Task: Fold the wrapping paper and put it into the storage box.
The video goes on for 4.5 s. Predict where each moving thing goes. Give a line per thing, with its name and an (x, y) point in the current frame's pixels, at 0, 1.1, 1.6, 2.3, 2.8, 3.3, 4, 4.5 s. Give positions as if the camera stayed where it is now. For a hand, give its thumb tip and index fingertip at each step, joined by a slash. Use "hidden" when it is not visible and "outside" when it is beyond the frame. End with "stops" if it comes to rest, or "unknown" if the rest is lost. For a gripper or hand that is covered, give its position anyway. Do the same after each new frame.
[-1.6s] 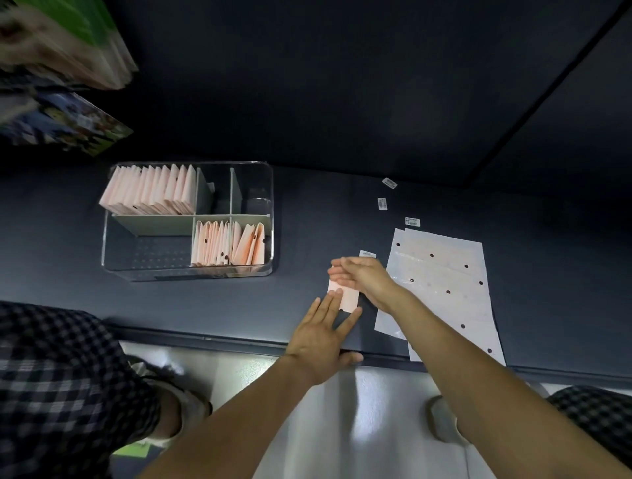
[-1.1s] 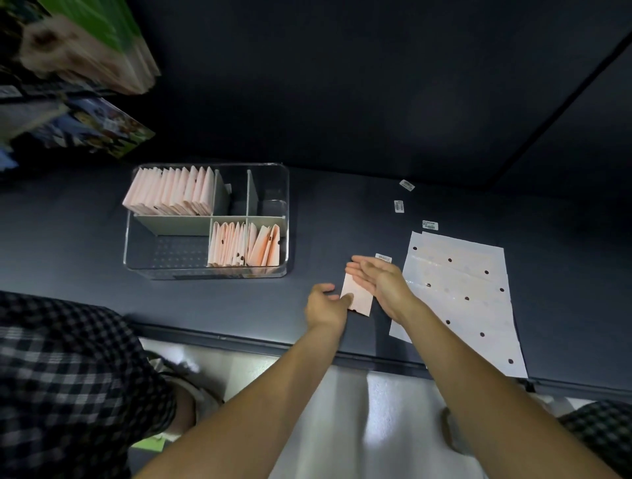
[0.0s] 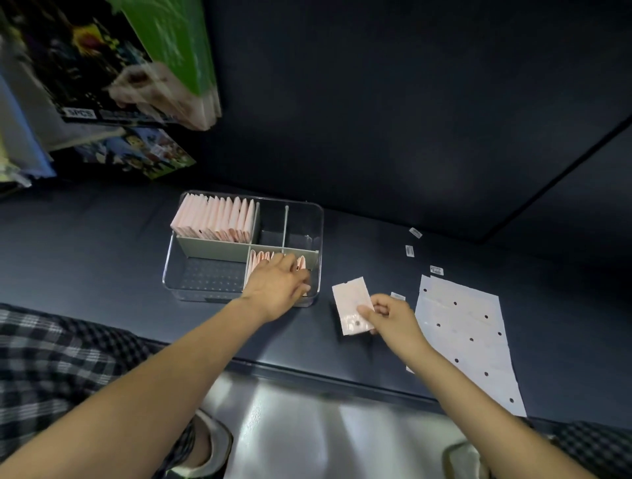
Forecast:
pink polka-dot wrapping bag: (353, 306) (299, 280) (302, 278) (307, 276) stops
pink polka-dot wrapping bag: (466, 341) (466, 341) (466, 341) (461, 341) (425, 343) (402, 359) (386, 357) (389, 357)
left hand: (308, 282)/(305, 276) (290, 280)/(291, 280) (298, 289)/(299, 278) (355, 380)/(360, 354) (378, 383)/(386, 320) (369, 348)/(359, 349) (365, 412)/(367, 365) (362, 415)/(383, 373)
right hand: (359, 307)/(361, 314) (299, 271)/(295, 278) (351, 284)/(345, 283) (455, 383)/(452, 380) (426, 365)/(431, 367) (422, 342)/(421, 350) (400, 333)/(402, 332) (410, 331)/(413, 317)

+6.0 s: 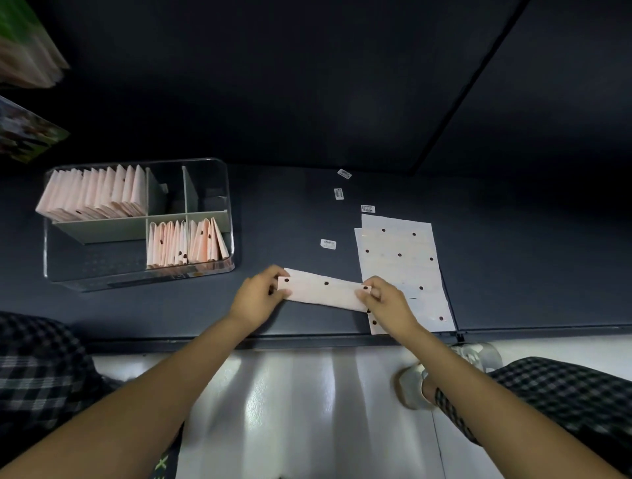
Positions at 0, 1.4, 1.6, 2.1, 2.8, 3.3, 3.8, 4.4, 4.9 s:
left hand: (287, 291)/(285, 278) (323, 324)/(328, 282) (309, 322)/(317, 284) (314, 316)/(313, 288) (310, 313)/(309, 308) (315, 307)/(308, 291) (334, 355)/(335, 306) (325, 318)/(319, 300) (309, 301)/(319, 298)
right hand: (359, 290)/(361, 295) (322, 313)/(344, 277) (337, 314)/(351, 277) (371, 323)/(360, 311) (333, 313)/(335, 316) (331, 308)/(341, 311) (342, 280)/(344, 288) (329, 268)/(320, 264) (324, 268)/(312, 275)

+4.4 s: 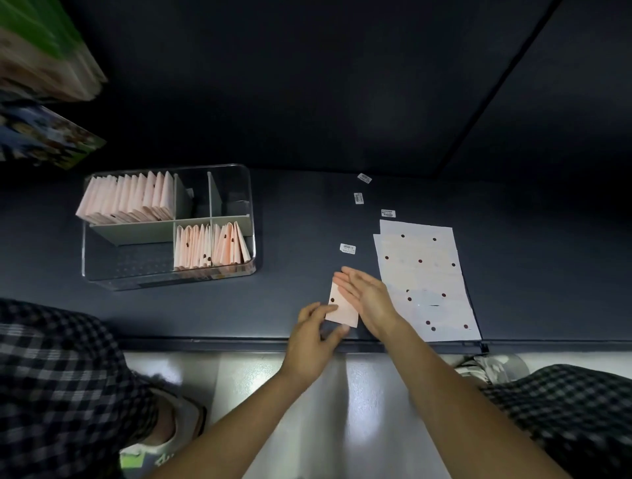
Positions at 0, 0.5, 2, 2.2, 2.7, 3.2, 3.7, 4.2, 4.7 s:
pink polka-dot wrapping bag: (344, 303) (345, 302) (236, 234) (235, 236) (229, 233) (229, 234) hidden hidden hidden
pink polka-dot wrapping bag: (426, 279) (426, 279) (426, 279) (426, 279) (426, 279) (426, 279) (426, 279) (424, 282) (370, 298)
left hand: (344, 323)/(338, 304) (328, 305)/(338, 303) (225, 250)/(227, 246) (226, 252)/(230, 247) (215, 245)/(224, 230) (224, 250)/(234, 230) (294, 283)/(300, 274) (310, 346)/(318, 319) (328, 322)/(331, 322)
right hand: (349, 273)/(339, 268) (343, 273)/(331, 279) (242, 228)/(250, 226) (244, 230)/(251, 227) (239, 240)/(237, 255) (233, 256)/(227, 260) (388, 332)/(399, 292) (403, 325)/(401, 328) (333, 317)/(338, 322)

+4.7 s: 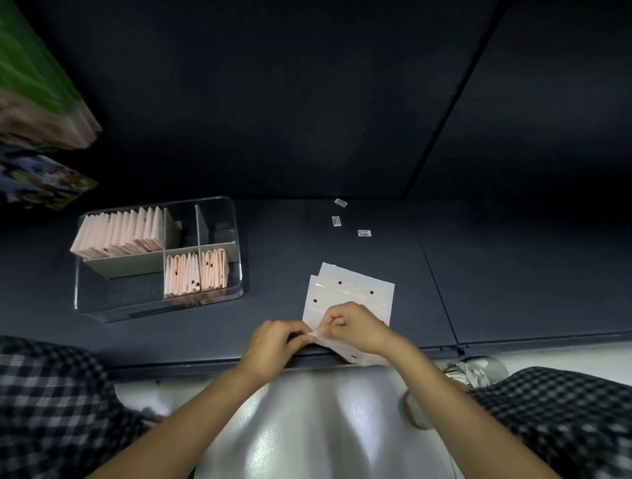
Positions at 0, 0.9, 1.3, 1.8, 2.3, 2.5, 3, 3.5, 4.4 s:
pink polka-dot wrapping bag: (351, 311) (338, 315) (335, 314) (334, 329) (343, 308) (344, 305) (341, 304) (341, 304) (343, 292)
left hand: (313, 336)/(315, 336) (289, 329)/(287, 324) (285, 328)/(287, 327) (295, 363)/(298, 352) (305, 328)/(293, 291) (324, 334)/(317, 294) (339, 365)/(338, 318) (328, 348)/(331, 309) (352, 317)/(343, 279)
right hand: (316, 330)/(321, 334) (362, 320)/(359, 319) (358, 320)/(363, 328) (358, 349)/(364, 348) (381, 292)/(376, 298) (382, 277)/(380, 287) (378, 276)/(383, 275) (380, 329)/(358, 300) (367, 281)/(372, 286)

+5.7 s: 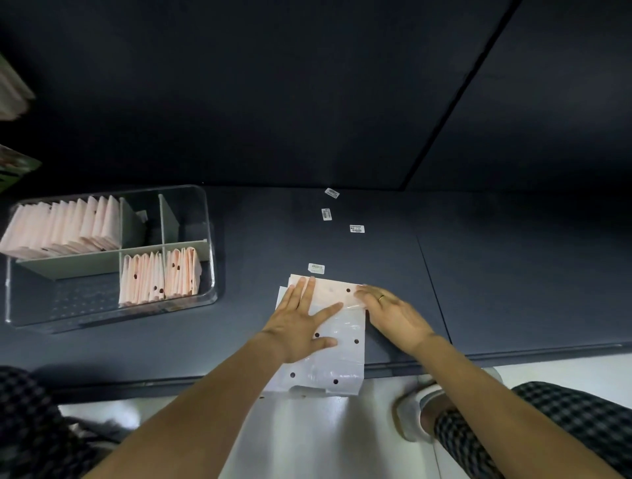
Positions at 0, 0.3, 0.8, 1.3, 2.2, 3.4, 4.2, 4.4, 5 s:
pink polka-dot wrapping bag: (329, 293) (329, 293) (328, 296) (334, 301) (333, 300) (330, 290) (228, 265) (208, 262) (193, 263)
left hand: (335, 336)/(340, 298) (337, 333)/(339, 299) (324, 325)/(329, 315) (323, 319)/(318, 312) (347, 361)/(346, 314) (324, 301)/(319, 299) (205, 285)/(198, 279) (189, 282)/(189, 270) (184, 287)/(186, 272)
right hand: (371, 308)/(355, 288) (362, 304)/(360, 296) (332, 342)/(339, 339) (342, 310)/(352, 319) (349, 277)/(348, 278) (352, 266)/(346, 260) (223, 254)/(226, 261) (202, 250)/(206, 252) (187, 260)/(195, 273)

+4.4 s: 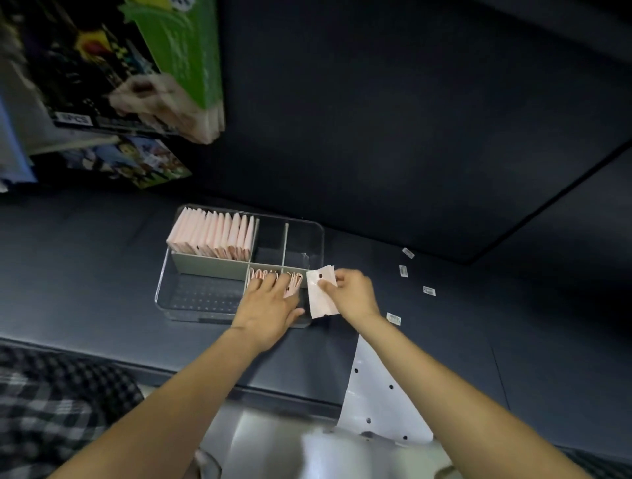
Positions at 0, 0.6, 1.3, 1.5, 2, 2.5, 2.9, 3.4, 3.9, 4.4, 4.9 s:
pink polka-dot wrapping bag: (323, 291) (307, 289) hidden hidden hidden hidden hidden hidden hidden hidden hidden
pink polka-dot wrapping bag: (383, 389) (383, 389) (388, 386) (385, 384) (376, 388) (383, 366) (374, 364) (373, 361) (373, 361) stops
left hand: (303, 305)/(296, 294) (302, 309)/(299, 296) (360, 403)/(360, 384) (356, 454)/(370, 401) (337, 455)/(371, 387) (367, 364)/(368, 364) (363, 348)/(362, 351) (374, 375)/(377, 355) (383, 435)/(391, 385) (375, 427)/(387, 389) (378, 391)/(379, 341)
right hand: (322, 280)/(321, 283) (302, 285)/(308, 298) (416, 379)/(419, 380) (435, 446)/(455, 454) (424, 427)/(421, 431) (469, 368)/(449, 370) (421, 367)/(426, 368) (421, 356)/(421, 368) (432, 359)/(430, 356) (414, 420)/(413, 402) (420, 384)/(413, 375)

